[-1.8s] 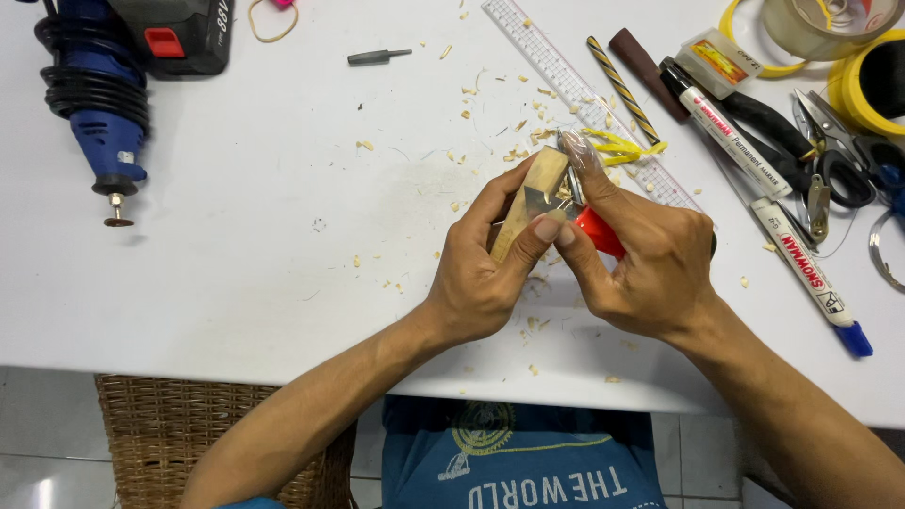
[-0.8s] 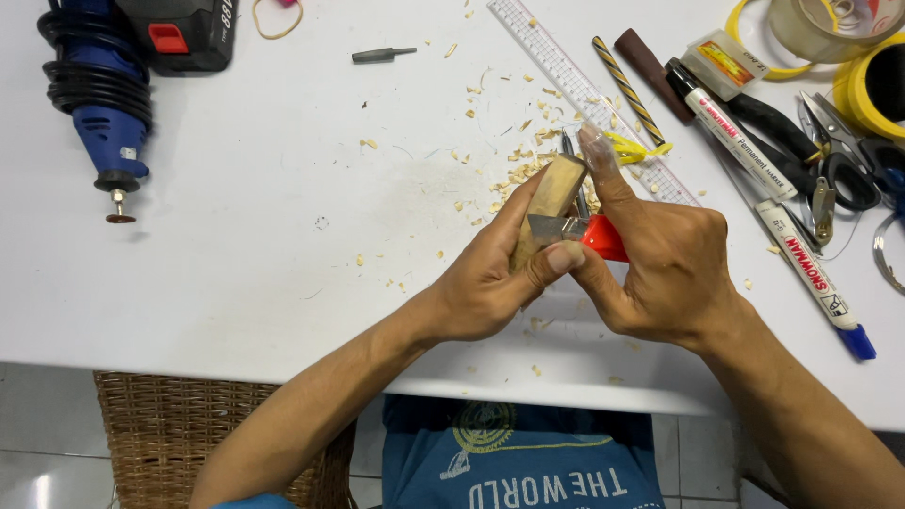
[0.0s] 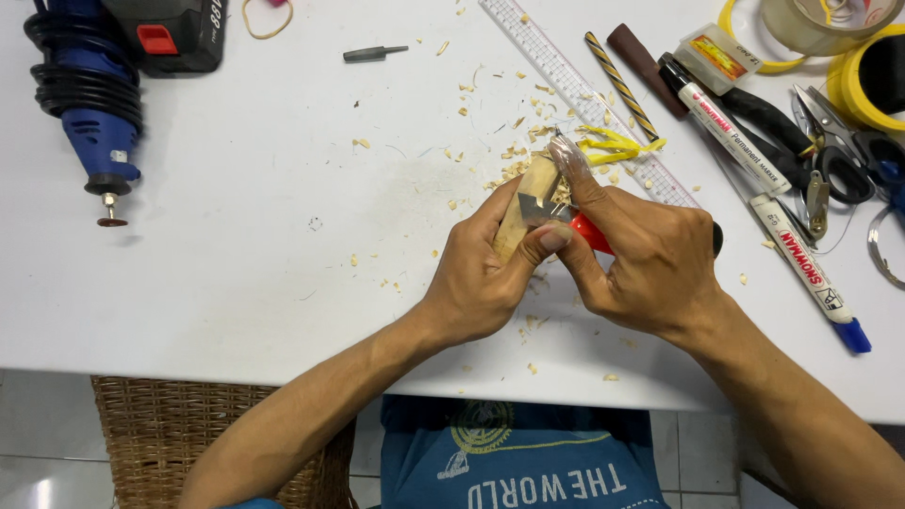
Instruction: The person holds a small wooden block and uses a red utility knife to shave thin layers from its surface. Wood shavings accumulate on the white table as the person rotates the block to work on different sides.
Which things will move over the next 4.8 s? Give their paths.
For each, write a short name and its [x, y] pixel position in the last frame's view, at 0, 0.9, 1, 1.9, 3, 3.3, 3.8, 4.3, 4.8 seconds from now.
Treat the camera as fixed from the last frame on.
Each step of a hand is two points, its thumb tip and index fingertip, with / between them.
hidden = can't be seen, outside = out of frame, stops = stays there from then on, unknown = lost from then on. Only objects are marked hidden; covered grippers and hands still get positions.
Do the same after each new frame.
red utility knife: [600, 232] [601, 229] [601, 230] [590, 218] [592, 220] [590, 220] [581, 217] stops
left hand: [560, 227]/[559, 202] [570, 252]/[540, 148] [569, 253]/[537, 150] [545, 224]/[526, 146] [559, 238]/[529, 145] [558, 234]/[532, 156] [556, 225]/[534, 163] [555, 223]/[533, 160] [558, 223]/[539, 154]
right hand: [558, 224]/[567, 150] [559, 243]/[585, 137] [562, 241]/[586, 135] [579, 194]/[577, 121] [579, 214]/[559, 131] [581, 200]/[559, 136] [583, 203]/[573, 178] [578, 217]/[544, 134] [577, 221]/[542, 138]

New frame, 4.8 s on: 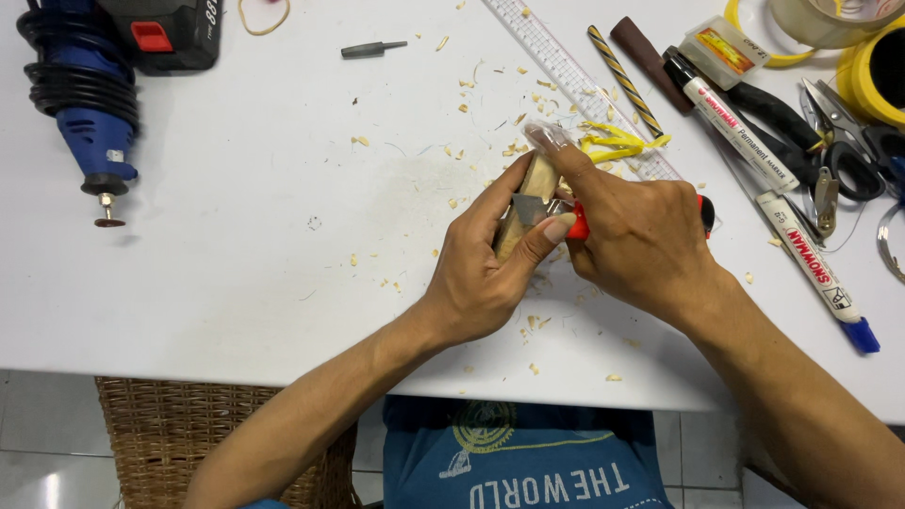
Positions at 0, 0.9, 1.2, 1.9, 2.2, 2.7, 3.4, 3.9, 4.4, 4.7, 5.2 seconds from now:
small wooden block: [526, 209] [523, 193] [515, 186] [534, 201] [534, 202] [529, 200] [530, 192] stops
red utility knife: [584, 221] [631, 187] [642, 170] [605, 224] [603, 228] [596, 224] [587, 218] [582, 220] [598, 224] stops
left hand: [559, 222]/[540, 152] [549, 214]/[526, 130] [540, 204]/[507, 132] [549, 236]/[529, 139] [546, 238]/[527, 153] [551, 232]/[523, 152] [527, 216]/[518, 135] [521, 200]/[514, 131] [497, 203]/[514, 132] [535, 214]/[515, 133] [539, 221]/[516, 148]
right hand: [579, 219]/[544, 135] [567, 199]/[605, 73] [618, 166]/[599, 80] [561, 233]/[582, 126] [552, 234]/[579, 135] [539, 233]/[574, 132] [555, 241]/[577, 128] [547, 241]/[566, 134] [564, 278]/[559, 132] [563, 235]/[572, 124] [557, 232]/[570, 130]

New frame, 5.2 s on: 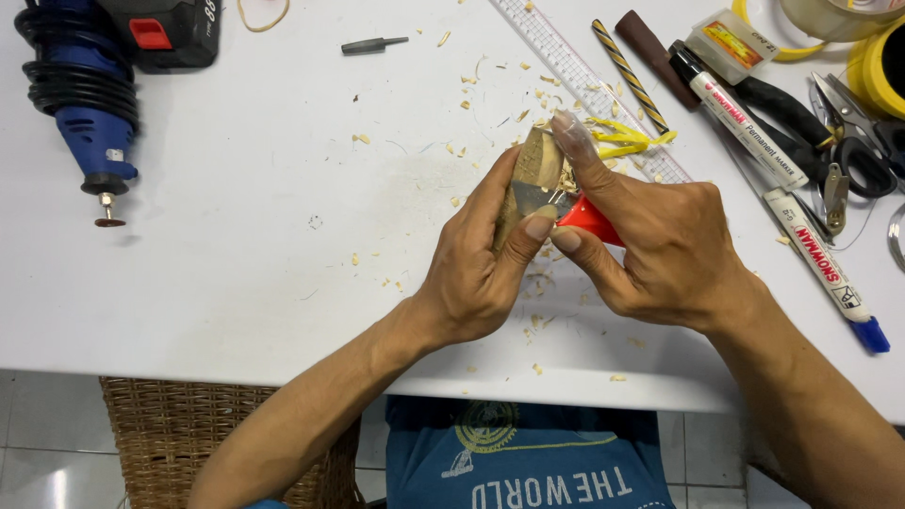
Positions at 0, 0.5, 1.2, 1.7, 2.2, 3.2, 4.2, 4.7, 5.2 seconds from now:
small wooden block: [526, 192] [521, 195] [517, 192] [524, 193] [525, 191] [517, 197] [521, 202] [509, 243] [499, 222]
red utility knife: [594, 221] [593, 224] [592, 221] [599, 221] [603, 219] [591, 229] [629, 190] [664, 188] [728, 178]
left hand: [540, 221]/[517, 147] [540, 217]/[524, 160] [541, 208]/[527, 164] [547, 212]/[544, 152] [551, 215]/[554, 139] [542, 214]/[539, 171] [556, 218]/[558, 166] [533, 239]/[547, 221] [522, 217]/[523, 198]
right hand: [559, 232]/[571, 128] [553, 232]/[562, 141] [548, 224]/[559, 140] [560, 233]/[562, 134] [567, 235]/[568, 127] [546, 236]/[555, 143] [597, 193]/[593, 97] [613, 194]/[578, 122] [698, 217]/[610, 111]

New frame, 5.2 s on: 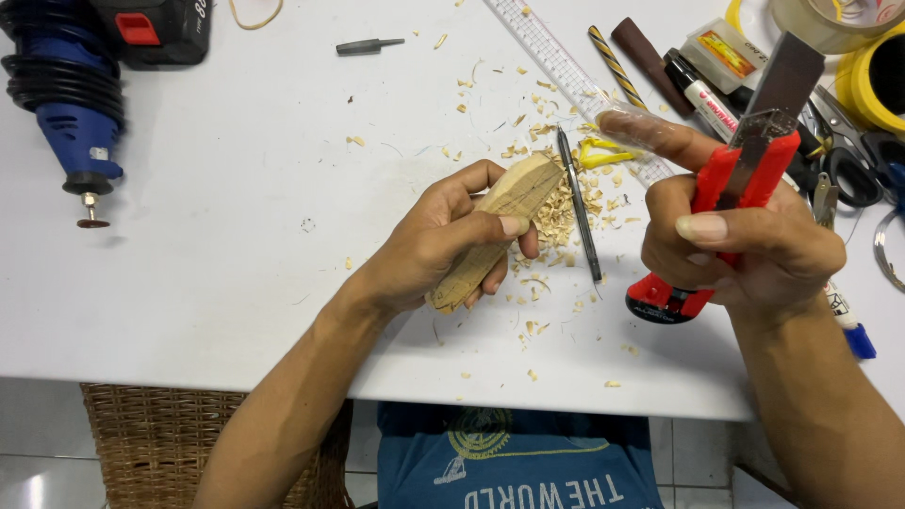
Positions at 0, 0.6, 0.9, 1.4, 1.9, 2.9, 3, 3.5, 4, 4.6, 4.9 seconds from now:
small wooden block: [496, 230] [533, 232] [521, 244] [500, 182] [477, 189] [467, 158] [477, 169] [533, 215] [469, 245] [483, 161] [483, 150]
red utility knife: [728, 191] [668, 188] [659, 192] [651, 189] [672, 183] [652, 205] [649, 203] [671, 211] [615, 215] [632, 163] [619, 117]
left hand: [520, 226]/[520, 206] [548, 252]/[563, 209] [525, 219]/[549, 206] [489, 177]/[491, 153] [493, 196]/[491, 170] [461, 157]/[460, 131] [453, 161]/[459, 137] [496, 241]/[504, 203] [453, 236]/[456, 235] [504, 187]/[509, 143] [512, 161]/[506, 126]
right hand: [699, 230]/[609, 121] [616, 182]/[584, 153] [595, 208]/[579, 156] [610, 187]/[577, 144] [661, 132]/[597, 143] [618, 176]/[618, 213] [604, 190]/[612, 214] [625, 210]/[622, 215] [598, 185]/[578, 240] [639, 145]/[607, 198] [617, 106]/[581, 117]

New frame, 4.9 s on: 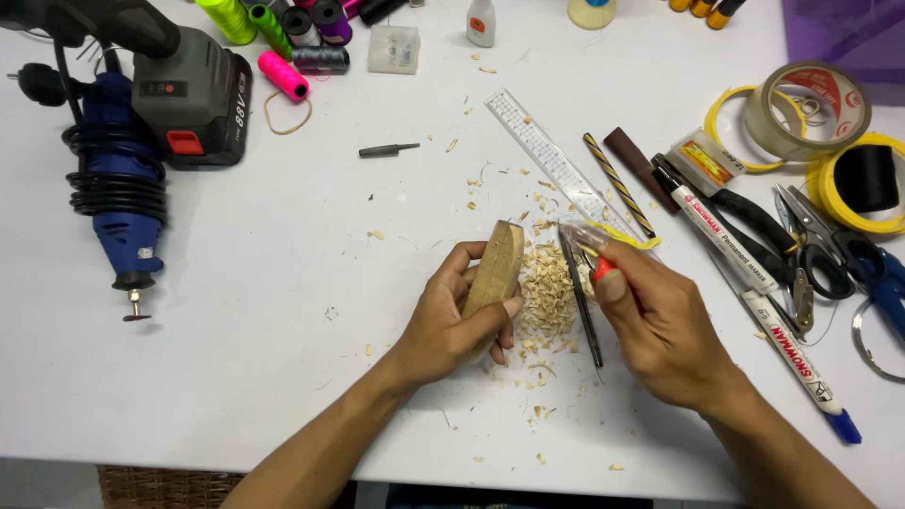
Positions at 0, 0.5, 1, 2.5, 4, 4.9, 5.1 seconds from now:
small wooden block: [491, 287] [480, 289] [488, 295] [519, 301] [519, 309] [511, 312] [512, 313]
red utility knife: [608, 280] [605, 272] [614, 280] [584, 317] [586, 330] [579, 330] [579, 331]
left hand: [516, 302]/[510, 263] [493, 300]/[504, 263] [501, 299]/[519, 266] [534, 321]/[530, 254] [539, 330]/[540, 286] [535, 326]/[529, 311] [534, 329]/[529, 298]
right hand: [606, 281]/[576, 267] [580, 281]/[594, 257] [583, 285]/[592, 259] [553, 324]/[547, 251] [552, 339]/[549, 268] [543, 335]/[542, 279] [543, 336]/[543, 274]

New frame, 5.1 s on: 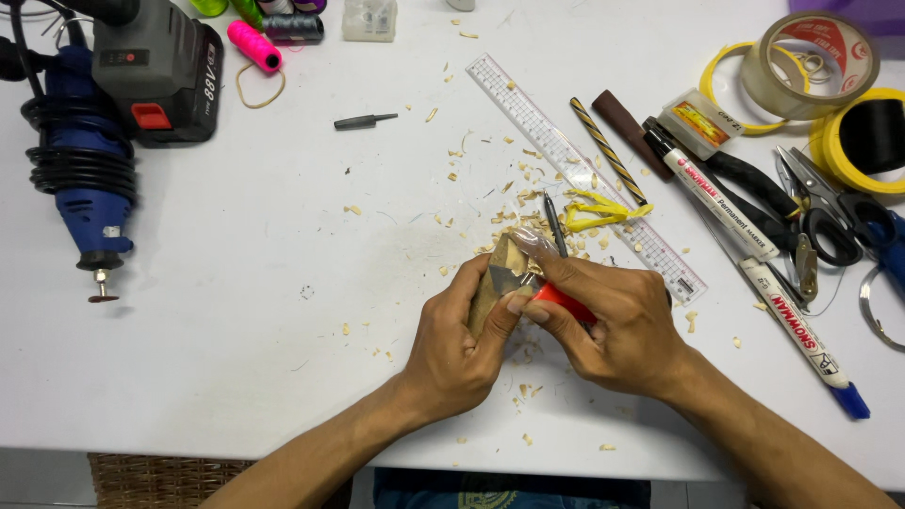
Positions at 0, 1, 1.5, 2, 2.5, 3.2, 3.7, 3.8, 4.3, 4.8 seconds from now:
small wooden block: [496, 284] [486, 267] [498, 277] [511, 277] [506, 281] [505, 280] [501, 285] [499, 284] [505, 281] [489, 286]
red utility knife: [567, 301] [609, 264] [574, 290] [578, 292] [578, 294] [578, 294] [572, 297] [571, 297] [579, 294] [607, 261]
left hand: [519, 299]/[514, 268] [511, 278]/[480, 223] [513, 313]/[510, 224] [521, 304]/[508, 222] [518, 300]/[519, 241] [524, 300]/[524, 232] [522, 304]/[518, 249] [521, 301]/[515, 254] [511, 298]/[531, 259] [421, 228]/[520, 246]
right hand: [530, 307]/[528, 241] [586, 272]/[583, 183] [541, 304]/[549, 226] [542, 308]/[543, 238] [540, 306]/[540, 242] [554, 306]/[553, 253] [541, 307]/[535, 249] [539, 307]/[543, 273] [551, 303]/[540, 230] [579, 262]/[585, 180]

